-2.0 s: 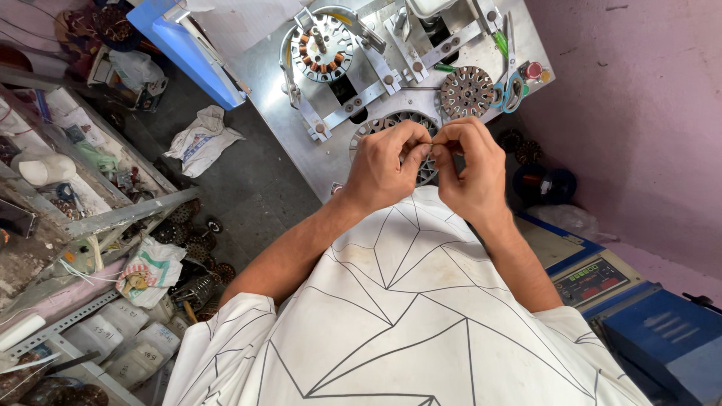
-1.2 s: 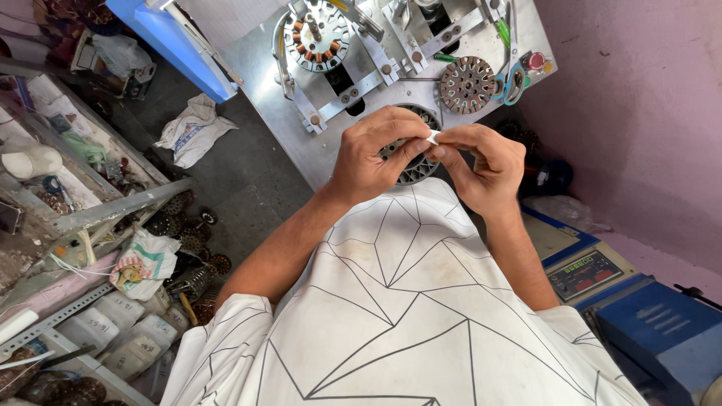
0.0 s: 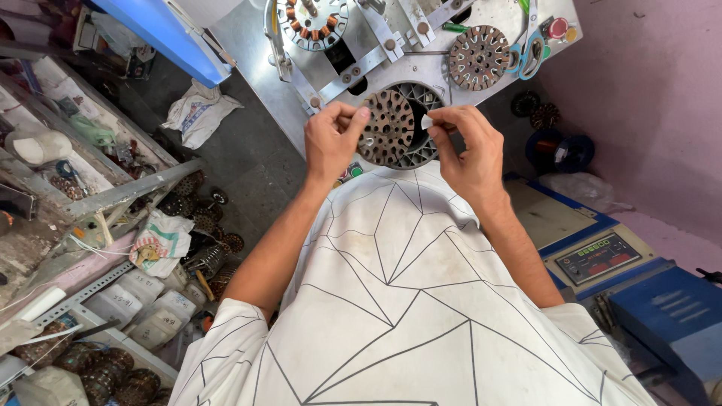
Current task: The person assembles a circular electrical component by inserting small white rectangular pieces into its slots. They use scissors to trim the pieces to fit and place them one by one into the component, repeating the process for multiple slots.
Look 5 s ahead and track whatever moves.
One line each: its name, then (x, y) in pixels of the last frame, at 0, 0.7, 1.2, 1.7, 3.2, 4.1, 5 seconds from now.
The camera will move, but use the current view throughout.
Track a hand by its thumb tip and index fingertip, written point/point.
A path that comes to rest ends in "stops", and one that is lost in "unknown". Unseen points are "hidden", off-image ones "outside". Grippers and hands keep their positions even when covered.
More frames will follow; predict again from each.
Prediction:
slotted round metal stator core: (385, 127) (433, 113) (421, 110) (417, 108) (375, 137) stops
blue-handled scissors: (529, 37) (529, 37) (529, 37) (529, 37) (529, 37) (515, 25) (555, 47)
small white insulation piece: hidden hidden hidden hidden (408, 72) (388, 129) (371, 103)
left hand: (367, 111)/(362, 119) (404, 127)/(406, 119) (402, 122)/(406, 111) (407, 117)/(411, 107) (395, 80)/(395, 44) (386, 125)/(375, 127) (373, 106)/(369, 95)
right hand: (432, 126)/(434, 113) (430, 132)/(429, 123) (424, 124)/(425, 115) (428, 120)/(428, 114) (422, 49)/(421, 48) (504, 56)/(515, 50) (530, 85)/(545, 77)

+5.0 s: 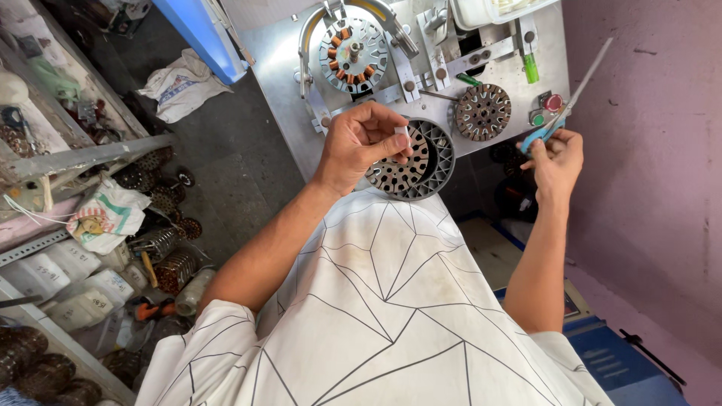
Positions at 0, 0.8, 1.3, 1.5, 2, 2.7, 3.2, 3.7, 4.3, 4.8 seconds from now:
blue-handled scissors: (562, 114) (426, 198) (424, 200) (423, 198) (432, 207) (432, 208) (431, 209) (433, 211) (467, 196) (445, 202)
small white insulation piece: (402, 134) (384, 123) (384, 122) (385, 118) (403, 120) (405, 121) (404, 120) (404, 122) (413, 125) (419, 123)
left hand: (404, 138)/(401, 126) (384, 128)/(379, 116) (385, 128)/(380, 115) (387, 125)/(381, 113) (404, 126)/(398, 116) (407, 127)/(401, 121) (404, 127)/(400, 121) (405, 127)/(403, 121) (411, 127)/(405, 113) (419, 129)/(417, 113)
right hand: (532, 140)/(545, 135) (430, 242)/(418, 226) (424, 245)/(414, 229) (422, 247)/(412, 230) (428, 260)/(418, 238) (427, 259)/(418, 239) (427, 259)/(418, 239) (429, 262)/(421, 244) (465, 255)/(440, 227) (433, 260)/(428, 229)

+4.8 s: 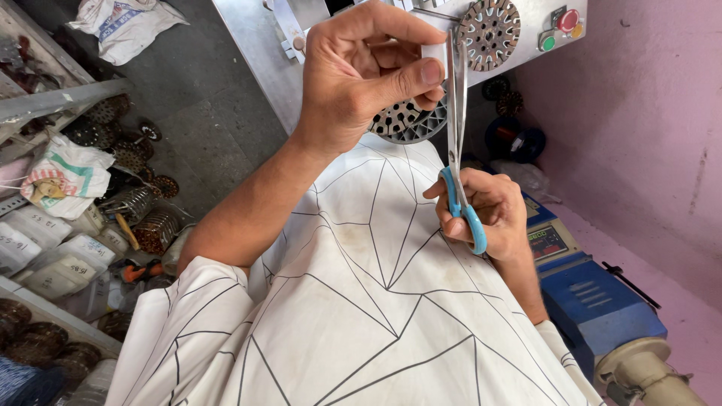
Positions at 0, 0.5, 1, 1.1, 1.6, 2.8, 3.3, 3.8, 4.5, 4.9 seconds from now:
blue-handled scissors: (455, 160) (561, 45) (532, 18) (540, 28) stops
small white insulation piece: (434, 59) (442, 82) (431, 85) (435, 83) (450, 76) (446, 118) (465, 116) (453, 119) (453, 142) (438, 156)
left hand: (434, 68)/(432, 44) (443, 87)/(437, 68) (423, 90)/(424, 75) (422, 88)/(426, 74) (433, 81)/(437, 68) (438, 117)/(435, 110) (454, 129)/(450, 113) (448, 117)/(441, 113) (446, 142)/(446, 139) (427, 155)/(428, 155)
right hand: (442, 230)/(432, 191) (531, 54)/(561, 59) (533, 26)/(542, 14) (528, 28)/(537, 13) (452, 75)/(458, 70) (455, 112)/(454, 108) (472, 117)/(476, 112) (461, 130)/(468, 122) (444, 142)/(466, 137) (434, 150)/(451, 143)

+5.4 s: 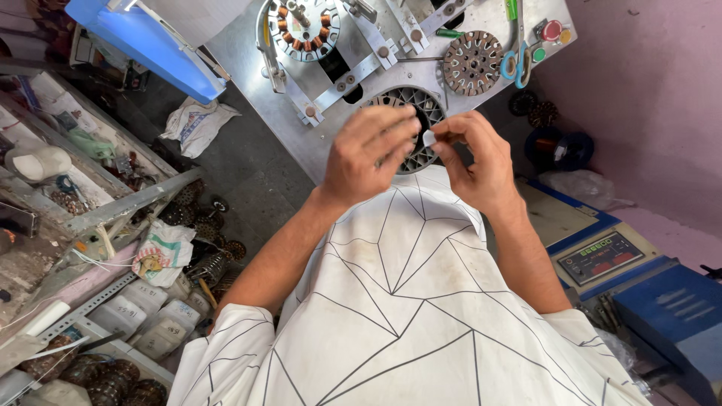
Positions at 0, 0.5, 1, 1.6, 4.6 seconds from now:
slotted round metal stator core: (386, 131) (395, 134) (410, 128) (408, 124) (402, 115)
small white insulation piece: (429, 138) (409, 137) (415, 131) (418, 129) hidden
left hand: (404, 141)/(405, 121) (388, 122)/(377, 130) (398, 125)/(401, 123) (399, 127)/(403, 122) (397, 99)/(389, 82)
right hand: (435, 142)/(441, 128) (416, 143)/(419, 131) (421, 128)/(420, 121) (423, 127)/(424, 119) outside

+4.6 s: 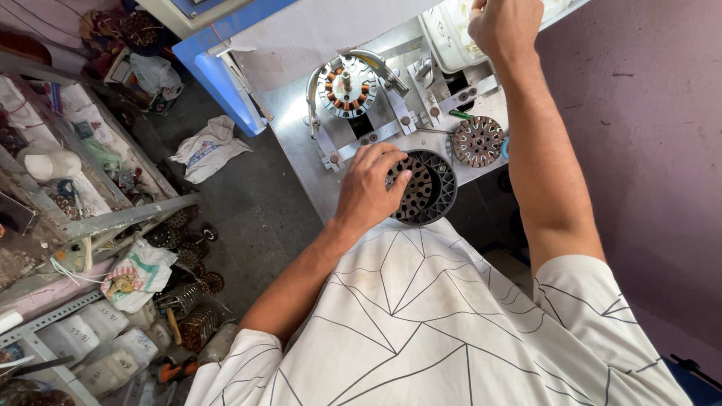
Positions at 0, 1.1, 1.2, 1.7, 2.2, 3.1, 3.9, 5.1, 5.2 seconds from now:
slotted round metal stator core: (408, 186) (398, 197) stops
blue-handled scissors: (505, 148) (505, 148) (505, 148) (505, 148) (518, 132) (427, 226) (420, 226) stops
small white insulation piece: hidden (433, 193) (430, 193) (433, 184) (426, 178) (401, 153) (397, 152) (392, 149) (392, 148)
left hand: (407, 173)/(402, 158) (428, 188)/(425, 183) (427, 187)/(422, 185) (432, 188)/(432, 174) (423, 184)/(424, 172) (400, 157)/(397, 146) (396, 157)/(395, 146) stops
right hand: (480, 3)/(483, 5) (437, 191)/(442, 185) (434, 191)/(441, 187) (448, 183)/(451, 174) (507, 151)/(517, 150) (438, 269)/(426, 256) (427, 268)/(420, 254) (422, 264)/(422, 255) (421, 265)/(421, 256)

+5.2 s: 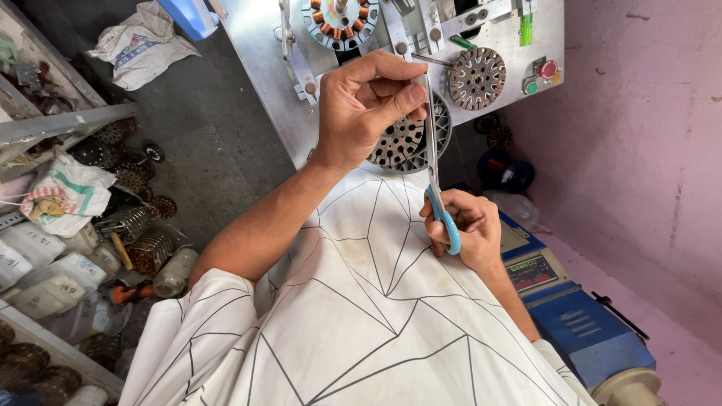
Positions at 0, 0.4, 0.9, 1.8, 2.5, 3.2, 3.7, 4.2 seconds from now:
blue-handled scissors: (434, 180) (461, 166) (465, 164) (445, 182) (443, 182) (442, 184) (442, 184) (454, 147)
small white insulation piece: (420, 83) (429, 99) (429, 101) (430, 92) (428, 92) (424, 95) (424, 95) (433, 108)
left hand: (420, 90)/(423, 74) (426, 100)/(432, 87) (428, 105)/(435, 89) (431, 101)/(425, 87) (430, 101)/(424, 89) (426, 103)/(420, 91) (427, 103)/(422, 91) (435, 115)/(440, 92)
right hand: (429, 225)/(426, 213) (441, 204)/(446, 191) (448, 205)/(450, 190) (446, 233)/(432, 214) (442, 231)/(433, 214) (442, 233)/(438, 219) (441, 234)/(438, 220) (436, 177)/(458, 172)

